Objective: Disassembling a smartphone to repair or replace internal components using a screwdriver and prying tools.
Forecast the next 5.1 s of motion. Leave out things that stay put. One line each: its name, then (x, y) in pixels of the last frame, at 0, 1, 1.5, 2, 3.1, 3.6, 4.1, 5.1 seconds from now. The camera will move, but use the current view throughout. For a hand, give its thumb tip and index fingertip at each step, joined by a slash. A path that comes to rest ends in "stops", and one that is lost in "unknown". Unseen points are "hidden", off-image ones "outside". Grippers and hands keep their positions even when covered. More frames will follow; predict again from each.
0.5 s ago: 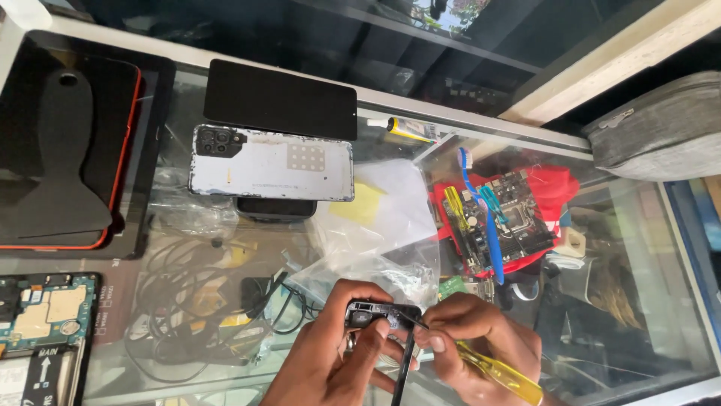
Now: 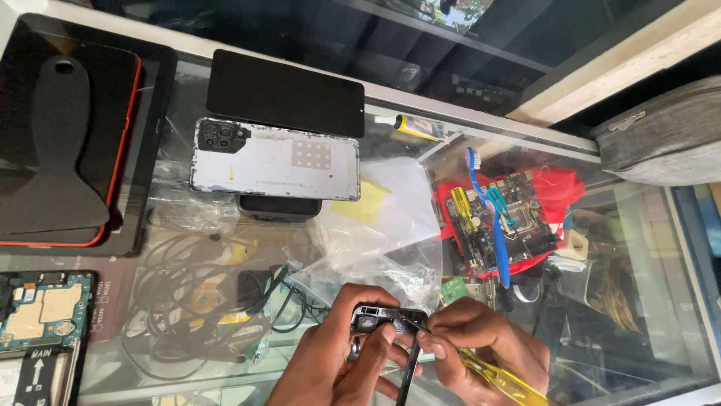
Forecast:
black phone frame: (391, 324) (396, 338) (400, 328) stops
yellow-handled screwdriver: (502, 378) (559, 353) (494, 387) (490, 380) stops
left hand: (391, 322)/(394, 307) (401, 337)/(388, 317) (401, 331)/(415, 305) (401, 332)/(422, 298) (399, 322)/(394, 307) (400, 321)/(397, 303) stops
right hand: (429, 336)/(442, 348) (476, 335)/(486, 320) (425, 343)/(427, 341) (425, 340)/(423, 337) (421, 332)/(426, 333) stops

